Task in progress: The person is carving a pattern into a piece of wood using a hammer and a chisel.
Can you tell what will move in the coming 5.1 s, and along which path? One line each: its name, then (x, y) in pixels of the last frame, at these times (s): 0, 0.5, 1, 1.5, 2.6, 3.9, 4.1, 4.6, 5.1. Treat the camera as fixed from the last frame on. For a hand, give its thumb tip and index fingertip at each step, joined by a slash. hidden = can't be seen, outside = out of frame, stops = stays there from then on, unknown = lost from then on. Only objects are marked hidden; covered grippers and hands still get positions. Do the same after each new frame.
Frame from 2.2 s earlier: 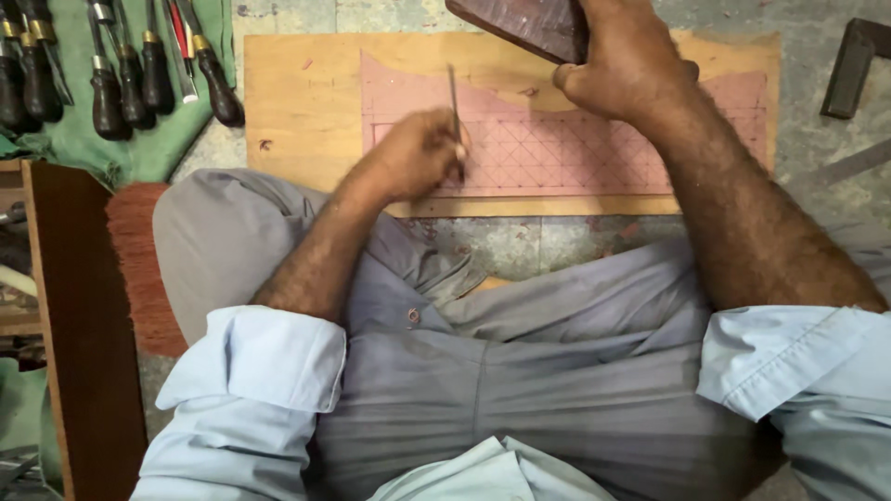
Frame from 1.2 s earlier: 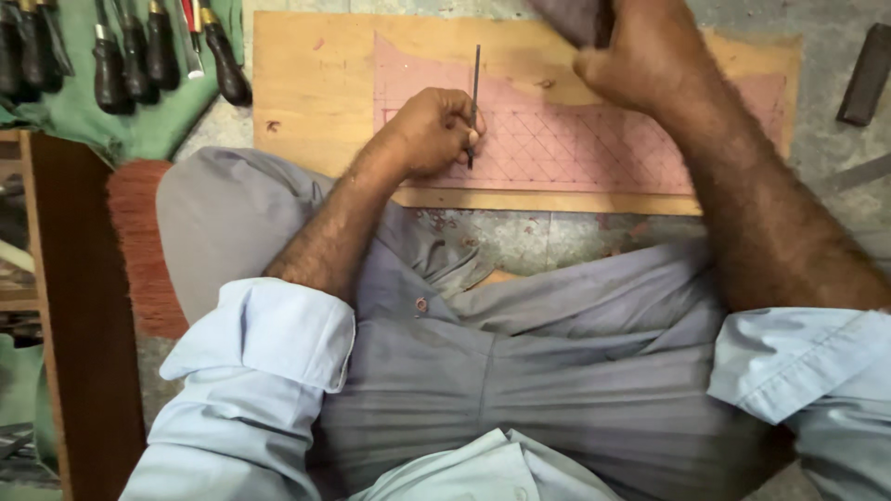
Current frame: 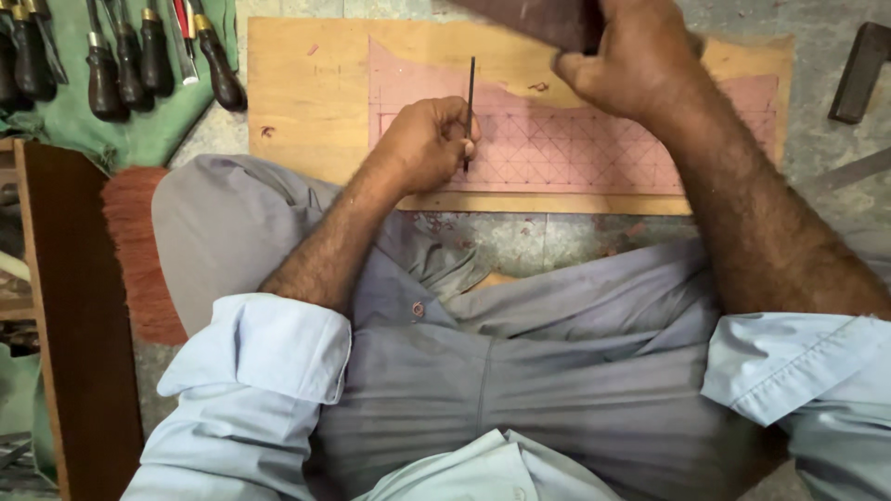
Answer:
dark wooden mallet: (564, 19) (554, 34) (560, 42) (573, 25) (561, 46) (554, 67) (551, 68) (548, 74) (543, 83)
thin metal chisel: (469, 114) (468, 116) (474, 124) (467, 109) (477, 123) (503, 201) (506, 198) (517, 159) (527, 148)
left hand: (462, 143)/(470, 146) (461, 145)/(470, 146) (461, 153)/(469, 158) (464, 137)/(470, 136) (465, 147)/(474, 156) (485, 214)/(477, 200) (484, 215)/(475, 203) (503, 183)/(494, 175) (516, 178)/(512, 172)
right hand: (562, 60)/outside (567, 68)/outside (575, 87)/(556, 3) (579, 71)/(593, 10) (575, 92)/(559, 8) (574, 118)/(583, 45) (568, 119)/(580, 45) (568, 126)/(585, 60) (564, 124)/(579, 74)

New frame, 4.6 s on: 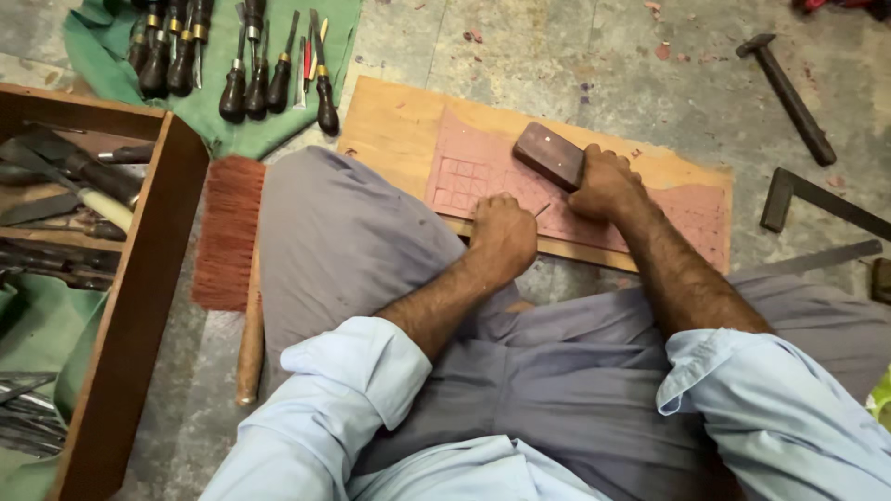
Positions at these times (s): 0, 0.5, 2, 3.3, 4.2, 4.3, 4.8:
dark wooden mallet: (564, 164) (559, 170) (709, 137) (575, 248) (576, 250) stops
thin metal chisel: (535, 216) (543, 210) (498, 141) (501, 197) stops
left hand: (522, 230)/(514, 225) (532, 229)/(528, 227) (484, 148)/(493, 145) (495, 214)/(515, 205) stops
right hand: (574, 202)/(590, 162) (571, 200)/(585, 170) (676, 153)/(716, 133) (584, 276)/(578, 223) (584, 281)/(586, 232) (588, 277)/(583, 227) (589, 272)/(586, 221)

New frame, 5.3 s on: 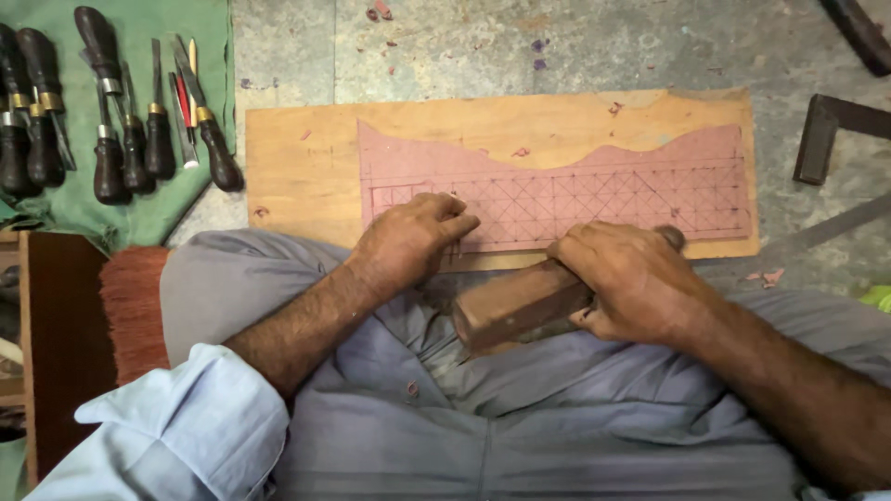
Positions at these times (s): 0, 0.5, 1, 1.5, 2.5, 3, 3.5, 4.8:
dark wooden mallet: (551, 294) (555, 294) (556, 293) (556, 285) (565, 259) (622, 159) (611, 167) (600, 154)
thin metal chisel: (454, 225) (459, 223) (458, 222) (456, 218) (462, 218) (396, 135) (343, 87) (273, 84)
left hand: (442, 241)/(471, 221) (445, 244)/(472, 223) (447, 244)/(474, 223) (450, 240)/(475, 219) (444, 218)/(467, 197) (406, 139)/(405, 119) (358, 83)/(355, 69) (269, 66)/(279, 69)
right hand: (569, 312)/(559, 256) (571, 310)/(562, 262) (577, 312)/(562, 261) (579, 309)/(566, 256) (583, 291)/(576, 241) (619, 213)/(651, 154) (613, 216)/(633, 165) (602, 207)/(626, 154)

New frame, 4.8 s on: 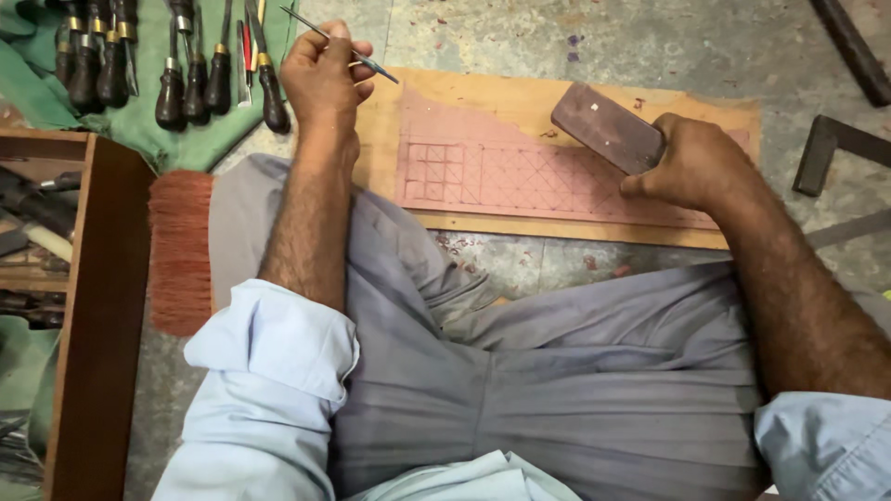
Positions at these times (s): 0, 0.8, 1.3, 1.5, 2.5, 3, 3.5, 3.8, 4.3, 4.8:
dark wooden mallet: (631, 143) (606, 65) (602, 54) (610, 50) (628, 45) (624, 38) (621, 40) (603, 41) (609, 41) (612, 43)
thin metal chisel: (340, 45) (457, 67) (498, 87) (496, 87) (503, 91) (503, 91) (503, 92) (503, 100) stops
left hand: (340, 27)/(347, 32) (469, 93)/(466, 79) (506, 114)/(504, 102) (505, 115)/(504, 103) (504, 118)/(505, 114) (502, 118)/(505, 116) (496, 115)/(503, 121) (495, 117)/(504, 124) stops
right hand: (629, 192)/(655, 147) (594, 106)/(629, 49) (596, 86)/(607, 7) (604, 87)/(616, 13) (602, 69)/(626, 13) (597, 66)/(619, 21) (593, 66)/(622, 11) (605, 73)/(618, 21) (605, 74)/(622, 23) (603, 80)/(626, 28)

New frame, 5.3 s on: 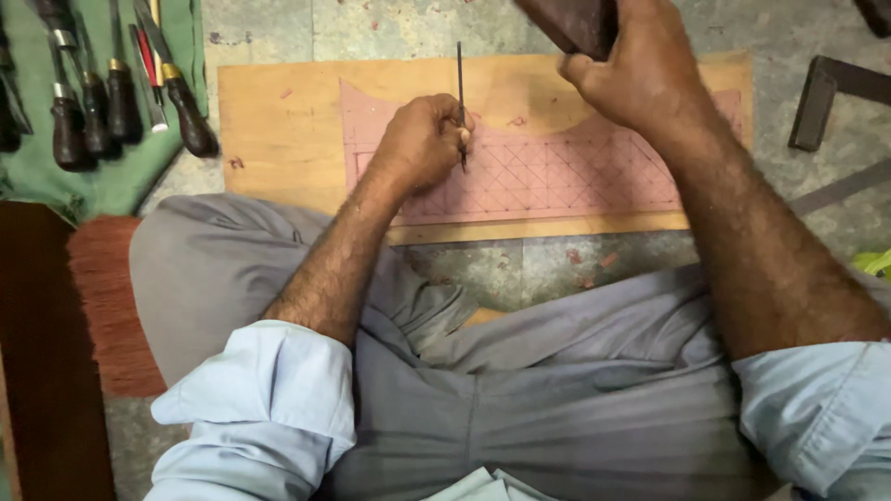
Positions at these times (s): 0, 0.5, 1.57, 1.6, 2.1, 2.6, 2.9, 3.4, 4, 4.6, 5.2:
dark wooden mallet: (588, 26) (592, 27) (571, 27) (573, 23) (569, 33) (588, 24) (593, 23) (598, 23) (576, 31) (576, 28) (577, 23)
thin metal chisel: (461, 107) (456, 126) (465, 107) (464, 108) (414, 73) (463, 99) (462, 98) (460, 94) (465, 101) (472, 102) (466, 108)
left hand: (457, 127)/(464, 137) (454, 151)/(459, 156) (456, 131)/(464, 137) (452, 132)/(463, 138) (430, 100)/(436, 96) (458, 127)/(467, 129) (456, 122)/(467, 131) (454, 118)/(468, 121) (456, 128)/(470, 133) (458, 121)/(469, 129) (454, 122)/(462, 132)
right hand: (573, 64)/outside (574, 63)/(598, 5) (580, 64)/outside (585, 66)/outside (576, 76)/(585, 1) (575, 62)/(595, 1) (578, 57)/(600, 4) (569, 54)/outside (576, 69)/(587, 17) (573, 60)/(591, 16) (574, 60)/(587, 0)

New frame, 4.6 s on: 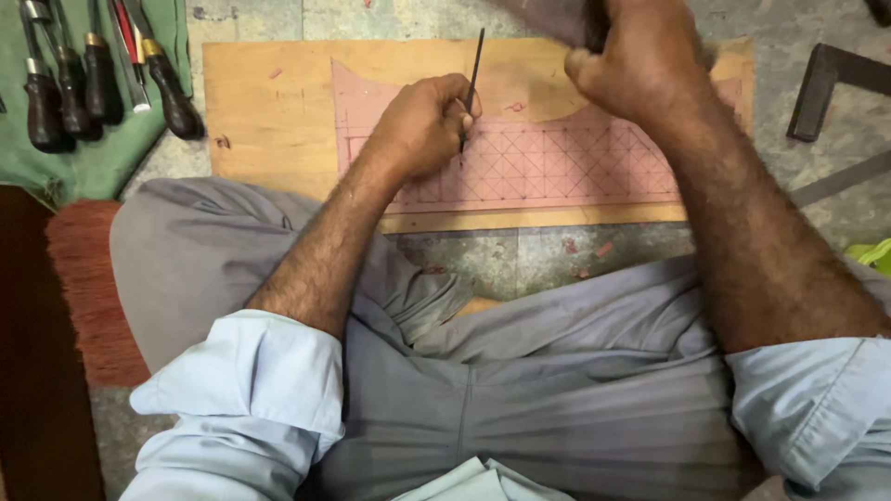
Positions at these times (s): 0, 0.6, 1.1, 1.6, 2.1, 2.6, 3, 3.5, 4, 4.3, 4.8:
dark wooden mallet: (578, 19) (579, 14) (586, 14) (560, 30) (606, 15) (556, 29) (581, 24) (570, 32) (579, 32) (565, 54) (576, 68)
thin metal chisel: (472, 93) (465, 99) (464, 102) (472, 124) (446, 94) (459, 95) (459, 95) (460, 100) (463, 108) (527, 225) (605, 269)
left hand: (457, 112)/(469, 121) (453, 113)/(462, 123) (455, 118)/(463, 124) (465, 147)/(468, 152) (448, 120)/(455, 111) (451, 119)/(460, 125) (461, 128)/(463, 122) (453, 122)/(464, 128) (454, 130)/(466, 138) (525, 215)/(517, 221) (604, 271)/(595, 276)
right hand: (574, 52)/(592, 8) (575, 52)/outside (577, 55)/(598, 1) (573, 74)/outside (568, 33)/(597, 18) (550, 63)/(569, 11) (545, 57)/(571, 12) (555, 68)/(575, 21) (558, 68)/(576, 12) (575, 100)/(566, 20) (576, 116)/(578, 36)

